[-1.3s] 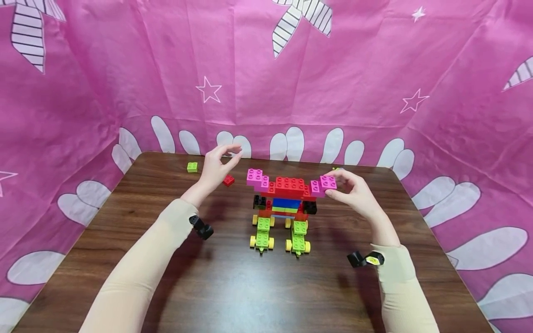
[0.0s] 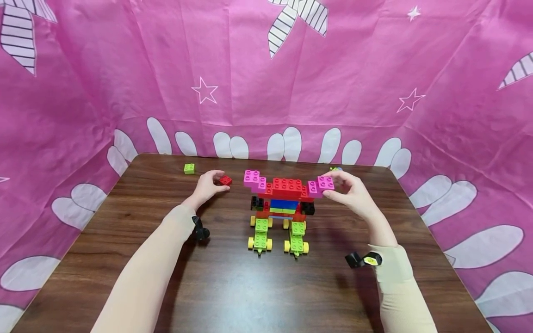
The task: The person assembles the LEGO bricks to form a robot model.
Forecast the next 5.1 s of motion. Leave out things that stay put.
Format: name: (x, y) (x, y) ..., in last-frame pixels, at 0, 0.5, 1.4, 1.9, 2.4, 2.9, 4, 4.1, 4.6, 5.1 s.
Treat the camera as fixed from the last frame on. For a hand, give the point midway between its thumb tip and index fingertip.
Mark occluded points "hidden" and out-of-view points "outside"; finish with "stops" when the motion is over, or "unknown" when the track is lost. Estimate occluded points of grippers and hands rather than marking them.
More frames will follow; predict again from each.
small red square brick: (225, 180) (225, 180) (223, 164) (239, 148) (265, 151) (283, 165) (289, 175) stops
left hand: (230, 180) (229, 181) (227, 163) (244, 146) (271, 149) (290, 163) (291, 174) stops
right hand: (330, 186) (330, 186) (328, 177) (316, 170) (302, 162) (295, 163) (299, 176) (299, 177) stops

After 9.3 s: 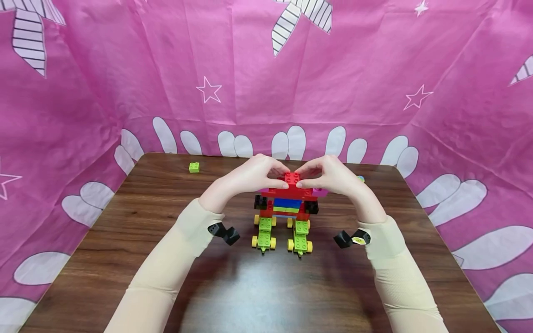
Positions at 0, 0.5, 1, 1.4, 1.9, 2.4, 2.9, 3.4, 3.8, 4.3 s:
left hand: (295, 181) (284, 169) (246, 149) (228, 155) (209, 159) (203, 163) (203, 165) (203, 168) (200, 170) (200, 171)

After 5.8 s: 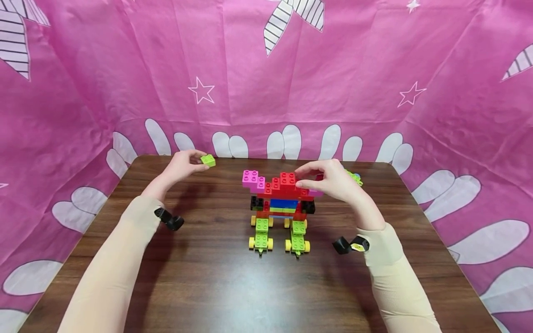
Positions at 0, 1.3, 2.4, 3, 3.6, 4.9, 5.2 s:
lime green square brick: (208, 161) (284, 161) (289, 171) stops
left hand: (209, 161) (289, 162) (293, 171) stops
right hand: (301, 180) (302, 166) (301, 173) (300, 174) (300, 174) (300, 175) (297, 171)

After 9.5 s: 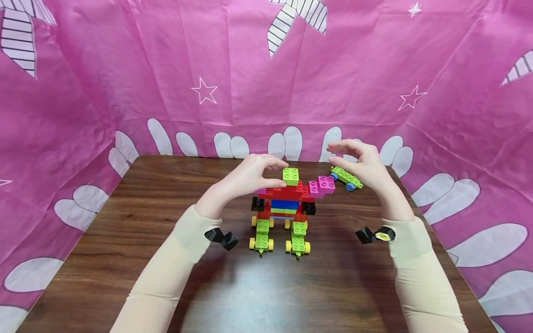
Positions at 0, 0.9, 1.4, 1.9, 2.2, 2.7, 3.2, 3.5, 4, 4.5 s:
right hand: (335, 153) (352, 170) (353, 177) (353, 178) (354, 178) (354, 181) (352, 180) (352, 182) (353, 185) (349, 181)

